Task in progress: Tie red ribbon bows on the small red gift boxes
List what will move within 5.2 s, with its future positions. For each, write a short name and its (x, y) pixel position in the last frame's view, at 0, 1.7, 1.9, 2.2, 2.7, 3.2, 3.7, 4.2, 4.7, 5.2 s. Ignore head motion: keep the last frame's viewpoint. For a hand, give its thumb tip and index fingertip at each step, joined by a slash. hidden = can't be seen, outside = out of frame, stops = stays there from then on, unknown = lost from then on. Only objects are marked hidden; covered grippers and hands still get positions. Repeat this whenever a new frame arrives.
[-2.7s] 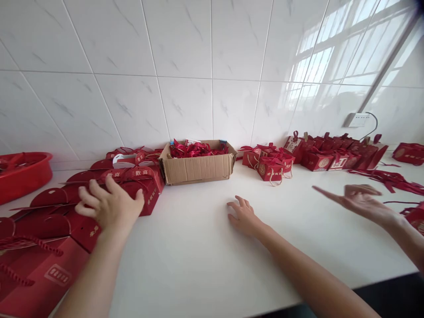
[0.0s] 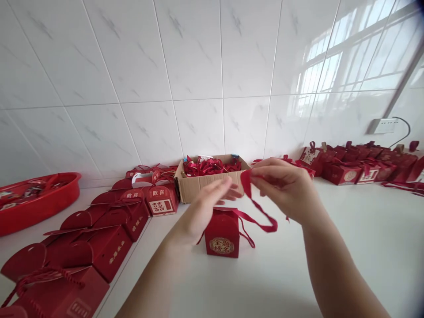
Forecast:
small red gift box with red cord handles: (223, 234) (223, 234) (223, 234) (222, 233) (224, 242) (223, 242) (223, 243) (222, 241) (221, 239) (222, 238)
red satin ribbon: (260, 212) (285, 232) (291, 237) (306, 253) (276, 253) (273, 253) (268, 253) (267, 250) (261, 252) (269, 215)
left hand: (228, 180)/(237, 191) (180, 223)/(155, 227) (190, 212)/(178, 216) (219, 226)/(213, 224) (227, 228)/(230, 223) (223, 229)/(233, 225) (223, 230)/(230, 229) (218, 219)/(219, 220) (216, 206)/(211, 202) (209, 219)/(209, 215)

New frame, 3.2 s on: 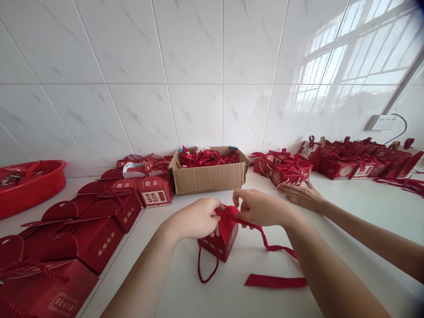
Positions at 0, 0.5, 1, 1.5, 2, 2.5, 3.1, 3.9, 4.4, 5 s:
red satin ribbon: (272, 247) (266, 246) (264, 244) (261, 248) (273, 209) (244, 232) (243, 230) (243, 231) (244, 225) (245, 211)
left hand: (220, 223)/(230, 218) (220, 223)/(227, 222) (215, 211)/(216, 213) (213, 199)/(208, 194) (204, 211)/(205, 207) (205, 211)/(207, 202) (206, 212)/(209, 201) (211, 205)/(207, 211) (153, 170)/(148, 162) (214, 213)/(203, 218)
right hand: (240, 215)/(239, 209) (234, 215)/(230, 209) (232, 208)/(233, 204) (235, 183)/(234, 192) (375, 155)/(357, 169) (220, 204)/(231, 214) (218, 206)/(230, 214) (215, 204)/(221, 216) (245, 235)/(248, 226) (260, 218)/(264, 208)

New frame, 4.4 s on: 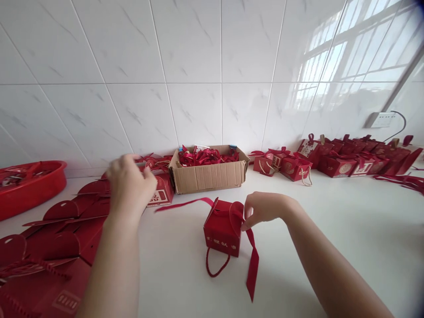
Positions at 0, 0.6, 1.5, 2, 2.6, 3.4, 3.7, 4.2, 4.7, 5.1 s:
small red gift box with red cord handles: (223, 228) (223, 229) (225, 229) (232, 231) (233, 237) (233, 248) (239, 260) (230, 265) stops
red satin ribbon: (244, 223) (245, 209) (245, 209) (249, 206) (243, 209) (247, 213) (251, 215) (252, 214) (246, 221) (246, 219)
left hand: (153, 169)/(148, 161) (214, 211)/(203, 216) (178, 198)/(185, 196) (192, 179)/(190, 179) (208, 170)/(196, 148) (208, 173)/(211, 165) (208, 175)/(216, 166) (205, 176)/(212, 168) (206, 170)/(181, 138) (208, 171)/(197, 168)
right hand: (245, 232)/(248, 224) (259, 215)/(263, 205) (265, 206)/(286, 210) (273, 178)/(266, 189) (283, 155)/(253, 167) (294, 160)/(280, 149) (281, 170)/(269, 156) (276, 177)/(266, 163) (275, 169)/(273, 159) (269, 171)/(265, 160)

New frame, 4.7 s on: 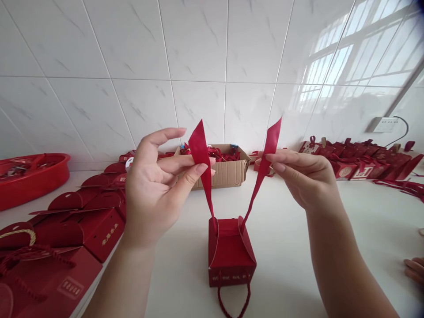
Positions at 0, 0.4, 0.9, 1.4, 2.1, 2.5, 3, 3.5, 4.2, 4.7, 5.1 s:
small red gift box with red cord handles: (231, 253) (231, 253) (231, 253) (231, 253) (231, 253) (231, 278) (231, 258) (231, 258) (233, 256) (234, 260) (239, 271)
red satin ribbon: (246, 215) (247, 213) (251, 191) (238, 179) (226, 189) (232, 193) (231, 231) (233, 237) (234, 240) (236, 244) (249, 232)
left hand: (210, 165)/(187, 133) (212, 166)/(202, 163) (227, 175)/(232, 168) (239, 178)/(237, 177) (226, 175)/(226, 173) (201, 182)/(197, 175) (166, 246)/(168, 242) (224, 249)/(211, 234) (228, 253)/(205, 255) (222, 248)/(204, 246) (241, 235)/(232, 226)
right hand: (276, 167)/(274, 157) (270, 168)/(267, 158) (261, 174)/(257, 165) (242, 192)/(239, 164) (246, 186)/(231, 193) (272, 192)/(266, 188) (302, 233)/(294, 228) (243, 241)/(247, 241) (243, 237)/(266, 248) (266, 233)/(270, 243) (267, 235)/(253, 229)

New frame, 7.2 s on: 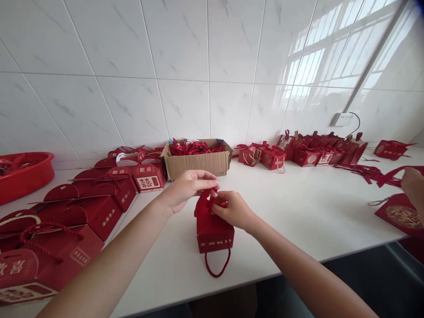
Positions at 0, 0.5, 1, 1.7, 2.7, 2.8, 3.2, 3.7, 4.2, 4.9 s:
small red gift box with red cord handles: (215, 228) (214, 227) (214, 227) (213, 228) (215, 237) (215, 237) (215, 235) (214, 230) (217, 227) (218, 228)
red satin ribbon: (206, 201) (213, 203) (214, 203) (212, 207) (217, 214) (217, 213) (217, 216) (209, 227) (212, 223) (213, 222)
left hand: (220, 181)/(218, 183) (215, 190)/(211, 187) (212, 208)/(211, 206) (210, 209)/(209, 210) (213, 213)/(214, 215) (213, 213)/(215, 215) (212, 214)/(216, 216) (205, 208)/(206, 213) (211, 215)/(208, 221) (209, 213)/(206, 219)
right hand: (216, 207)/(212, 210) (212, 202)/(215, 216) (213, 203)/(219, 199) (215, 210)/(212, 212) (224, 211)/(220, 210) (225, 212)/(221, 207) (218, 209)/(214, 206) (227, 213)/(211, 225) (225, 207)/(215, 224) (226, 206)/(216, 226)

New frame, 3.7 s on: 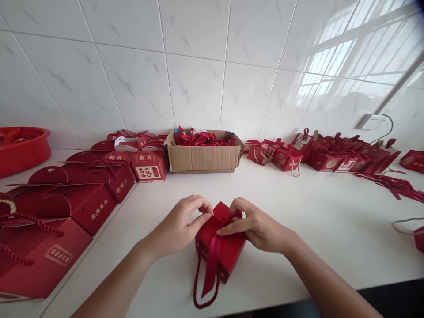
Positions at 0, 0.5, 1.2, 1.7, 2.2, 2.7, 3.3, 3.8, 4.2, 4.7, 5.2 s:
small red gift box with red cord handles: (221, 243) (225, 239) (228, 241) (227, 240) (227, 243) (224, 246) (226, 246) (225, 245) (228, 245) stops
red satin ribbon: (216, 238) (220, 235) (221, 235) (221, 231) (222, 237) (219, 240) (222, 237) (231, 228) (233, 228) (232, 225) (234, 228)
left hand: (212, 214)/(213, 220) (219, 224)/(214, 230) (217, 221)/(213, 229) (213, 222)/(213, 233) (217, 219)/(209, 227) (204, 228)/(210, 232) (226, 221)/(209, 228) (230, 220)/(204, 226) (232, 224)/(203, 226) (230, 221)/(202, 226) (232, 224)/(205, 228)
right hand: (239, 223)/(218, 236) (237, 216)/(223, 236) (238, 215)/(225, 239) (238, 216)/(224, 236) (239, 217)/(223, 236) (240, 221)/(222, 239) (240, 220)/(223, 238) (239, 218)/(239, 216) (243, 214)/(248, 214) (244, 215)/(249, 217) (246, 214)/(254, 212)

